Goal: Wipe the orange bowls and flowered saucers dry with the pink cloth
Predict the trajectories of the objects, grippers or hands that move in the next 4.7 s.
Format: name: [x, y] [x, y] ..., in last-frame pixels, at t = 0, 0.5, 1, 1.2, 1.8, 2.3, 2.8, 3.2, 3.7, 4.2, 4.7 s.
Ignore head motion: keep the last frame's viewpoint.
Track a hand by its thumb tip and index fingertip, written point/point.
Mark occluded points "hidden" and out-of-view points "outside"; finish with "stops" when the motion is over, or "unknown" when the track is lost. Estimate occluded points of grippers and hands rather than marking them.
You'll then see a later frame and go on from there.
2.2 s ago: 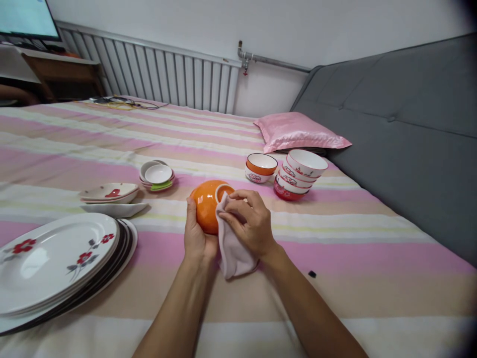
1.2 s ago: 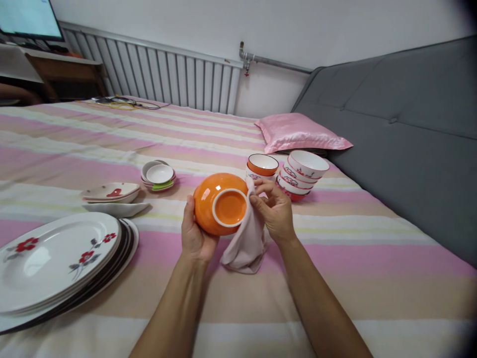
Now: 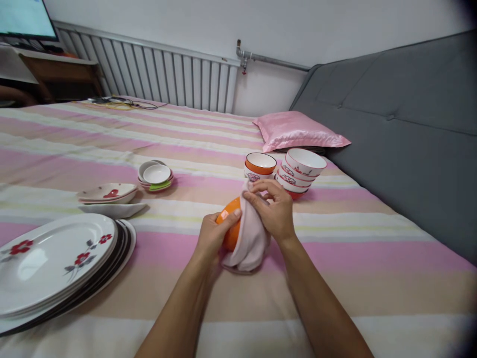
orange bowl with white interior: [236, 222] [237, 221] [231, 213] [242, 219] [227, 215] [226, 214] [227, 219] [234, 221] [241, 222] [240, 215] [238, 210]
pink cloth: [250, 231] [261, 220] [292, 215] [272, 226] [251, 228] [252, 236] [252, 220] [250, 227] [266, 240] [268, 240] [262, 242]
left hand: [242, 210]/[241, 218] [241, 211]/[240, 221] [227, 203]/[227, 212] [243, 209]/[241, 220] [230, 204]/[230, 211] [227, 203]/[226, 215] [209, 200]/[225, 206] [224, 207]/[225, 236] [222, 208]/[230, 231] [208, 201]/[223, 208] [202, 203]/[218, 202]
right hand: [247, 192]/[251, 193] [281, 175]/[283, 180] [335, 167]/[327, 168] [280, 176]/[279, 181] [243, 194]/[239, 186] [233, 202]/[223, 185] [212, 221]/[205, 212] [228, 207]/[221, 201] [250, 190]/[240, 191] [259, 185]/[249, 181] [261, 181]/[245, 182]

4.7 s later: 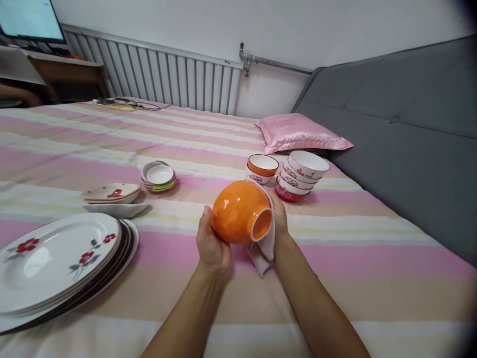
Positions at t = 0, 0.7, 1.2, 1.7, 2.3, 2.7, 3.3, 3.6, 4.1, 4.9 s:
orange bowl with white interior: [241, 212] [242, 208] [248, 205] [248, 214] [236, 218] [229, 215] [219, 209] [225, 209] [225, 210] [230, 222]
pink cloth: [265, 244] [260, 247] [259, 251] [267, 253] [260, 248] [253, 244] [235, 206] [242, 212] [247, 228] [257, 237]
left hand: [206, 204]/[222, 203] [221, 207]/[234, 205] [243, 218]/[249, 225] [233, 204]/[240, 204] [214, 204]/[225, 201] [207, 206]/[223, 199] [199, 207]/[219, 196] [204, 203]/[226, 196] [203, 197]/[218, 193] [213, 198]/[226, 197]
right hand: [265, 183]/[248, 184] [267, 185]/[250, 195] [262, 194]/[242, 203] [262, 186]/[250, 190] [255, 189]/[243, 185] [253, 194]/[241, 184] [229, 218]/[236, 190] [237, 222]/[243, 194] [255, 209]/[242, 186] [250, 205]/[229, 194]

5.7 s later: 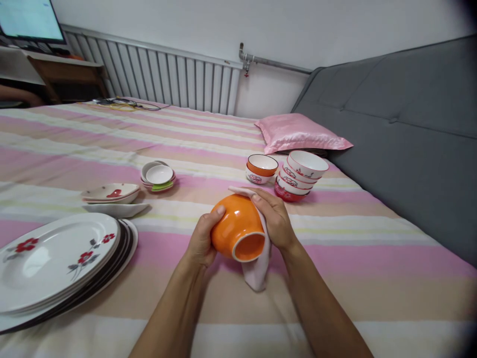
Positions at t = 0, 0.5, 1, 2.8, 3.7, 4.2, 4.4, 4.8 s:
orange bowl with white interior: [238, 228] [241, 229] [246, 218] hidden [231, 204] [233, 201] [237, 201] [244, 210]
pink cloth: [262, 254] [261, 257] [262, 253] [249, 225] [252, 221] [249, 219] [251, 218] [253, 216]
left hand: [225, 207]/[230, 210] [226, 208]/[225, 227] unknown
right hand: [253, 195]/[236, 190] [258, 195]/[264, 209] [268, 201]/[272, 219] [241, 211]/[225, 208] [252, 195]/[261, 184] [236, 215]/[241, 208] [240, 213]/[244, 202] [251, 205]/[255, 193]

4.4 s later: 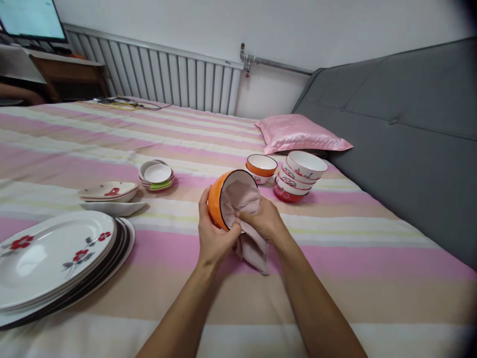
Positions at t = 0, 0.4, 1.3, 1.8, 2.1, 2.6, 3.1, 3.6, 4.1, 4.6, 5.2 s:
orange bowl with white interior: [234, 201] [241, 210] [249, 210] [233, 200] [238, 205] [241, 215] [247, 235] [250, 218] [236, 205] [237, 208] [246, 219]
left hand: [237, 219]/[213, 186] [240, 227]/[224, 188] [221, 206]/[227, 195] [238, 211]/[217, 186] [236, 222]/[221, 189] [234, 223]/[233, 195] [236, 220]/[237, 225] [227, 204]/[237, 198] [237, 215]/[221, 189] [235, 222]/[224, 190] [237, 226]/[238, 200]
right hand: [237, 213]/[242, 201] [249, 205]/[252, 193] [254, 202]/[250, 204] [232, 213]/[236, 198] [239, 208]/[243, 192] [250, 204]/[248, 192] [255, 213]/[240, 200] [256, 203]/[254, 193] [243, 203]/[242, 194] [245, 204]/[245, 195] [256, 204]/[247, 188]

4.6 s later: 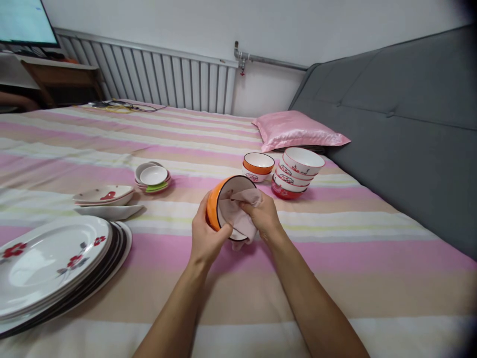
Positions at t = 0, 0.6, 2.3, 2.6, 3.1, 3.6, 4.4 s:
orange bowl with white interior: [233, 208] [241, 219] [216, 198] [214, 198] [216, 199] [225, 200] [237, 207]
pink cloth: [240, 214] [245, 214] [226, 205] [226, 205] [227, 198] [234, 199] [244, 198]
left hand: [230, 221]/[219, 190] [232, 226]/[233, 200] [221, 209]/[205, 196] [219, 209]/[202, 197] [224, 212]/[203, 196] [231, 217]/[208, 194] [233, 227]/[226, 200]
right hand: [240, 204]/[241, 194] [252, 203]/[243, 187] [231, 200]/[246, 185] [236, 195]/[245, 205] [218, 214]/[217, 202] [226, 208]/[228, 193] [244, 204]/[242, 193]

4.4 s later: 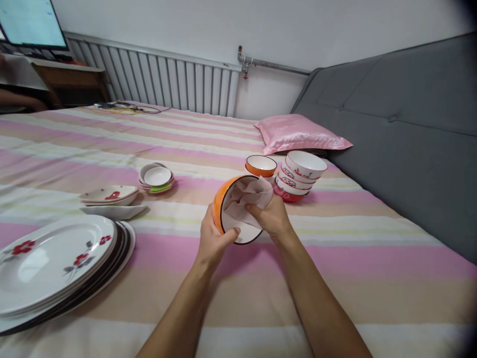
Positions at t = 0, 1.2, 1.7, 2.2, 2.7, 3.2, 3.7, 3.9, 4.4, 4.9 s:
orange bowl with white interior: [241, 209] [256, 235] [245, 198] [240, 204] [249, 219] [253, 239] [261, 259] [261, 260] [261, 261] [256, 245]
pink cloth: [247, 200] [256, 203] [253, 201] [250, 200] [255, 200] [248, 212] [243, 221] [247, 226] [247, 233] [257, 233]
left hand: [237, 228]/[230, 202] [239, 216]/[252, 217] [252, 224]/[230, 192] [244, 222]/[226, 191] [238, 224]/[239, 206] [238, 223]/[241, 228] [248, 233]/[249, 240] [246, 230]/[248, 243] [247, 231]/[249, 246] [241, 222]/[249, 217]
right hand: [247, 206]/[246, 195] [259, 214]/[254, 211] unknown

